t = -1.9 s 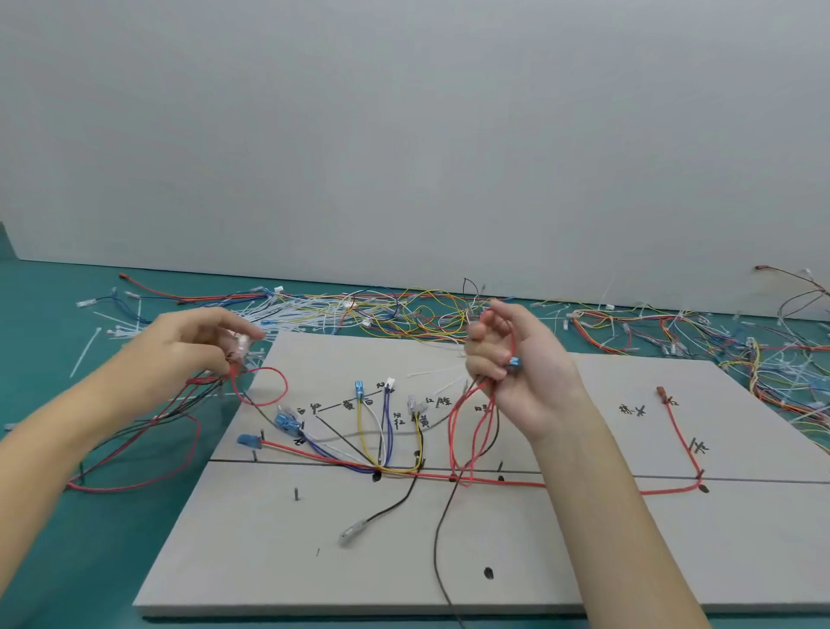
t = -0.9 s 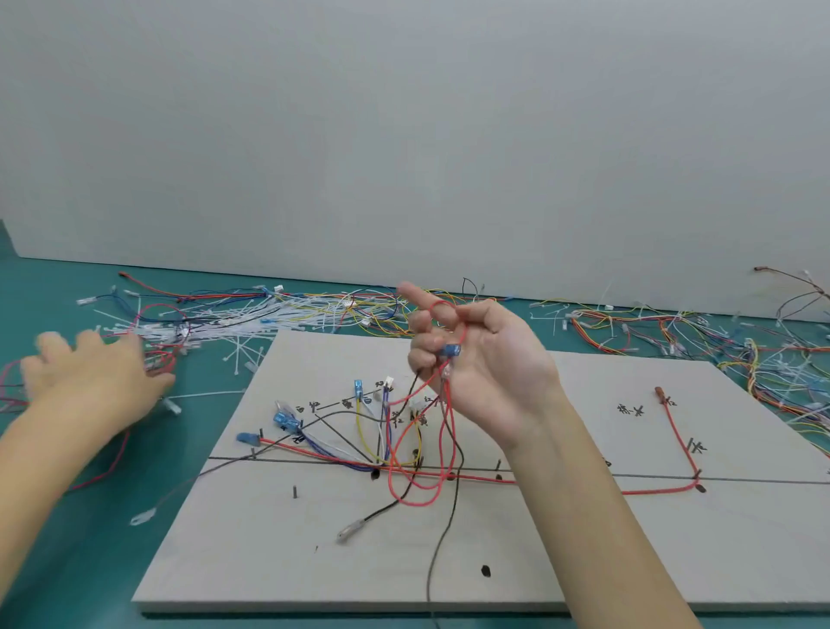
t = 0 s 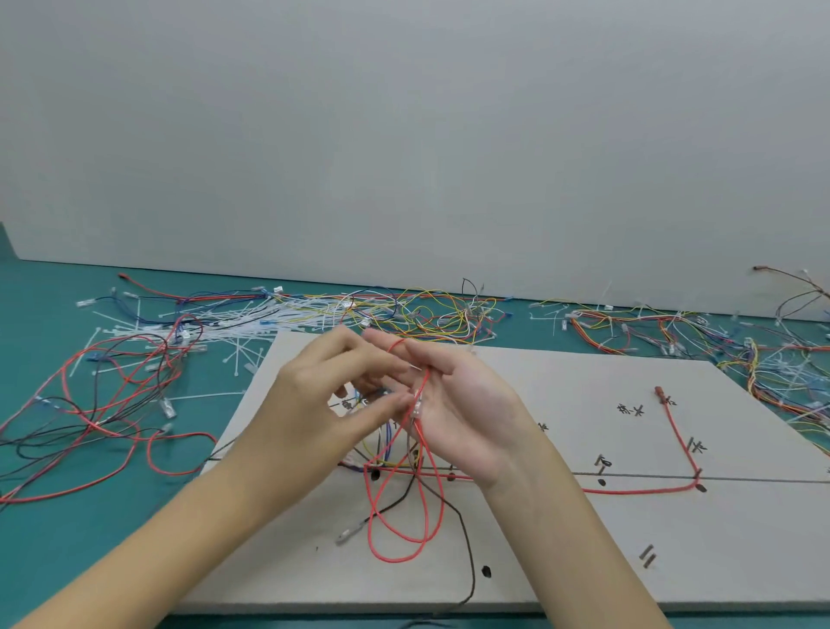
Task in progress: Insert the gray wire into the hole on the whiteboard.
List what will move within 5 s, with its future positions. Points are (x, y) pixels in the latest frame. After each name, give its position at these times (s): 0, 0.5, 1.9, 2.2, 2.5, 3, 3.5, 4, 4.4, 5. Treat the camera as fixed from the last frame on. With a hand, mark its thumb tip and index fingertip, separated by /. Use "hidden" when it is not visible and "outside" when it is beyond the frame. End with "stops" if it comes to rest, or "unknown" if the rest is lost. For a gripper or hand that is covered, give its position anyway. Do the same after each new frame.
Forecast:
red and gray wire with connectors: (415, 460) (426, 473) (475, 487) (460, 489) (459, 455) (409, 422) (448, 436) (459, 442) (458, 488) (457, 478)
left hand: (410, 396)/(413, 372) (396, 405)/(409, 393) (317, 441)/(294, 415) (318, 452)/(293, 429) (303, 454)/(288, 433) (287, 464)/(280, 446) (294, 498)/(297, 482) (297, 496)/(305, 481) (340, 502)/(313, 490) (370, 476)/(357, 483)
right hand: (396, 344)/(357, 337) (391, 358)/(346, 365) (510, 357)/(512, 357) (507, 338)/(507, 346) (485, 346)/(496, 340) (407, 425)/(416, 445) (453, 425)/(450, 445) (465, 438)/(472, 445) (482, 487)/(492, 491) (480, 478)/(486, 483)

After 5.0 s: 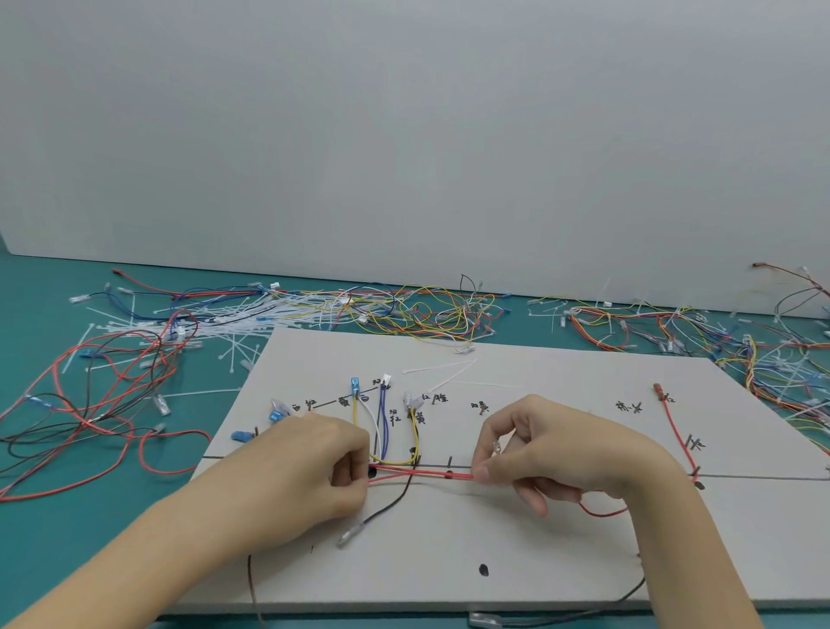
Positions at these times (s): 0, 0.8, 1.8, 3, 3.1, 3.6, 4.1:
red and gray wire with connectors: (454, 476) (452, 488) (460, 452) (426, 447) stops
left hand: (367, 474)/(353, 481) (369, 452)/(386, 460) (398, 469)/(418, 463) (406, 468)/(415, 466) (410, 462)/(414, 462) (398, 396)/(410, 399) (408, 407)/(419, 401)
right hand: (477, 476)/(484, 481) (468, 490)/(473, 494) (457, 423)/(492, 433) (417, 402)/(417, 410) (419, 401)/(419, 413) (419, 402)/(417, 416) (421, 393)/(418, 412)

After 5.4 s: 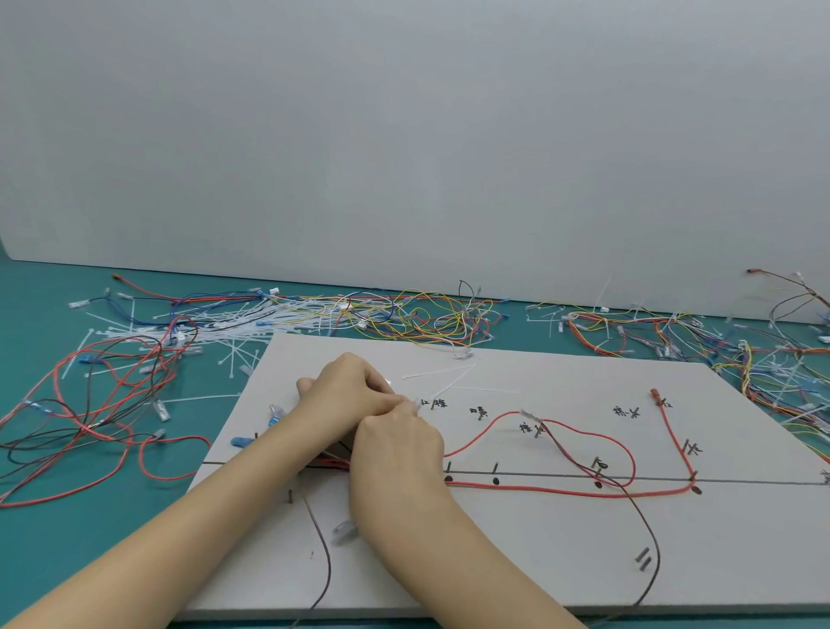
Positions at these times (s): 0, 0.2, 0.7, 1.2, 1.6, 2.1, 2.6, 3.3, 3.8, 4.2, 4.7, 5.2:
red and gray wire with connectors: (477, 437) (478, 440) (546, 427) (445, 490) (416, 525) (458, 506) (457, 476) (452, 482) (455, 483) (456, 485) (455, 486) (455, 479)
left hand: (411, 392)/(391, 410) (400, 393)/(389, 413) (399, 391)/(390, 409) (405, 388)/(390, 407) (412, 393)/(400, 398) (422, 431)/(427, 424) (419, 464)/(429, 455) (312, 465)/(322, 451) (293, 485)/(300, 470) (287, 501)/(285, 479) (276, 478)/(276, 473) (271, 480)/(290, 475)
right hand: (377, 433)/(385, 402) (370, 442)/(376, 413) (426, 425)/(435, 432) (439, 474)/(460, 503) (423, 553)/(478, 584) (480, 522)/(491, 552) (498, 468)/(526, 490) (510, 466)/(514, 468) (510, 448)/(499, 455) (507, 457)/(509, 464) (499, 472)/(506, 488) (483, 455)/(496, 468)

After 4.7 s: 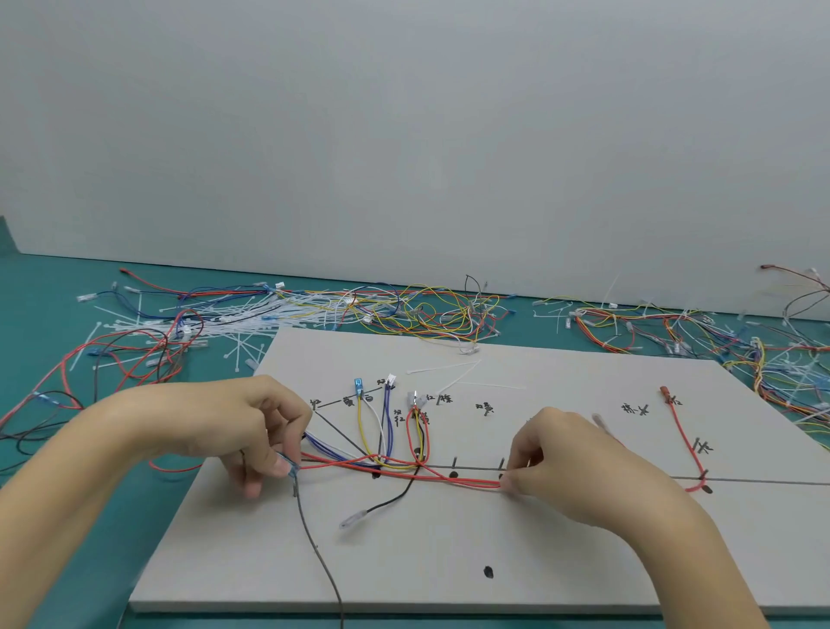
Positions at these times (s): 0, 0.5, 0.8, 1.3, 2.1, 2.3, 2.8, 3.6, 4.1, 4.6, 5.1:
left hand: (281, 472)/(280, 468) (276, 474)/(295, 469) (273, 482)/(290, 478) (267, 494)/(277, 486) (326, 459)/(301, 473) (332, 457)/(327, 462) (314, 484)/(312, 480) (302, 493)/(312, 487) (300, 498)/(313, 493) (314, 505)/(310, 489) (369, 479)/(343, 457)
right hand: (505, 469)/(512, 485) (489, 452)/(503, 464) (478, 461)/(490, 475) (494, 479)/(504, 495) (530, 488)/(538, 496) (530, 487)/(545, 495) (522, 486)/(539, 496) (519, 477)/(537, 490) (517, 475)/(535, 489) (514, 468)/(534, 485) (530, 468)/(546, 486)

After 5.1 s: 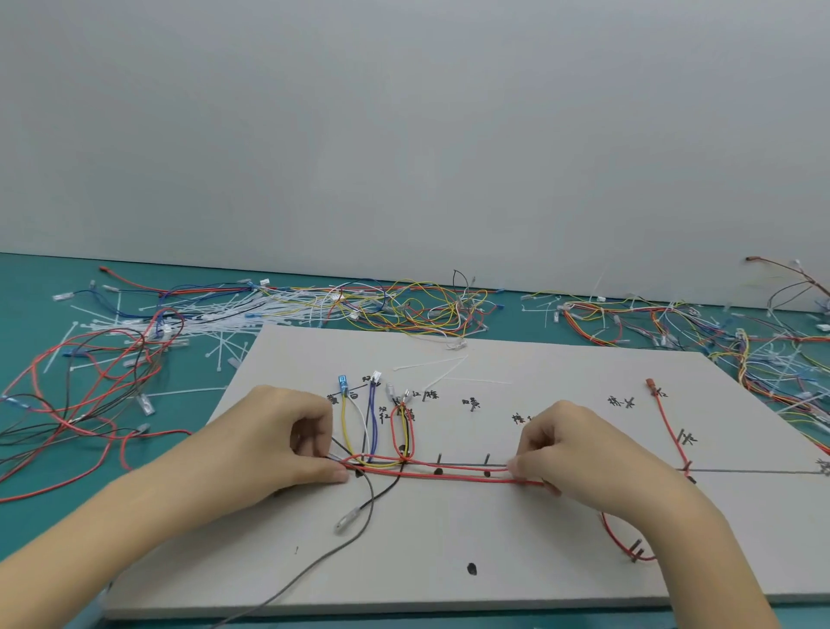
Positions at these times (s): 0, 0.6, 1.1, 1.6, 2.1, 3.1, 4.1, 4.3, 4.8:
red and gray wire with connectors: (451, 467) (453, 473) (457, 483) (464, 490) (463, 484) (458, 477) (460, 484) (463, 480) (470, 465)
left hand: (352, 478)/(326, 456) (368, 455)/(372, 463) (411, 452)/(415, 438) (412, 446)/(409, 455) (397, 440)/(405, 447) (348, 457)/(390, 441) (388, 448)/(392, 456) (402, 459)/(397, 475) (415, 458)/(409, 455)
right hand: (515, 463)/(530, 481) (549, 462)/(552, 469) (511, 459)/(495, 458) (544, 473)/(545, 491) (535, 465)/(545, 482) (516, 462)/(526, 481) (532, 487)/(546, 509) (546, 482)/(556, 501) (565, 458)/(579, 453)

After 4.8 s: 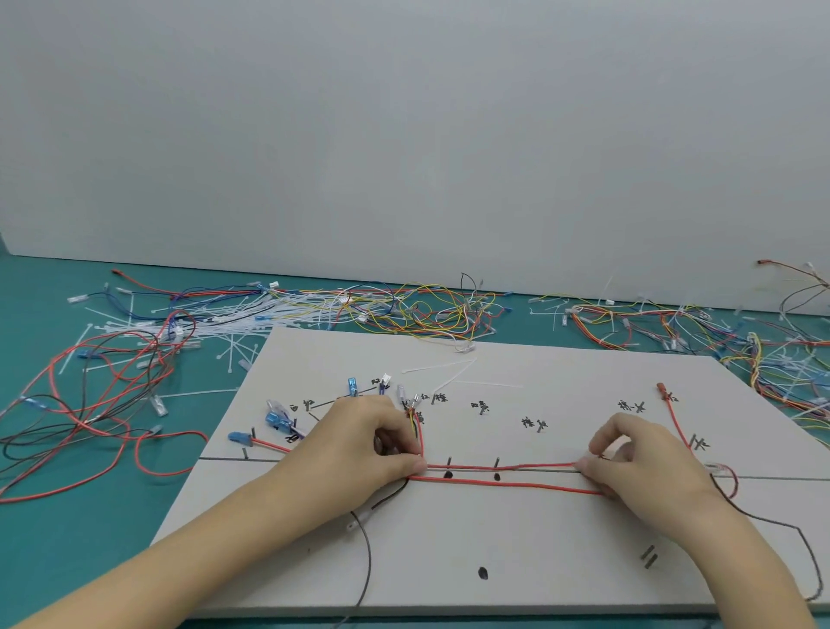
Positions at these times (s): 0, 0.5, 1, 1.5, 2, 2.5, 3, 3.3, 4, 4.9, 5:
red and gray wire with connectors: (480, 468) (479, 467) (478, 468) (478, 468) (416, 466) (418, 459) (535, 457) (369, 461) (380, 466) stops
white wiring board: (499, 467) (499, 467) (499, 467) (497, 467) (436, 465) (419, 464) stops
left hand: (425, 461)/(419, 458) (426, 460)/(419, 461) (425, 458)/(430, 461) (418, 454)/(422, 464) (345, 459)/(350, 470) (363, 454)/(378, 456) (507, 470)/(520, 456) (498, 455)/(502, 463) (504, 465)/(528, 468) (552, 469)/(556, 473) (550, 467)/(560, 469)
right hand: (575, 462)/(589, 457) (610, 466)/(598, 447) (599, 470)/(593, 472) (594, 470)/(592, 474) (533, 457)/(531, 461) (530, 452)/(533, 470) (558, 453)/(558, 468) (596, 442)/(573, 439) (597, 401)/(577, 393) (557, 425)/(543, 405) (562, 411)/(548, 402)

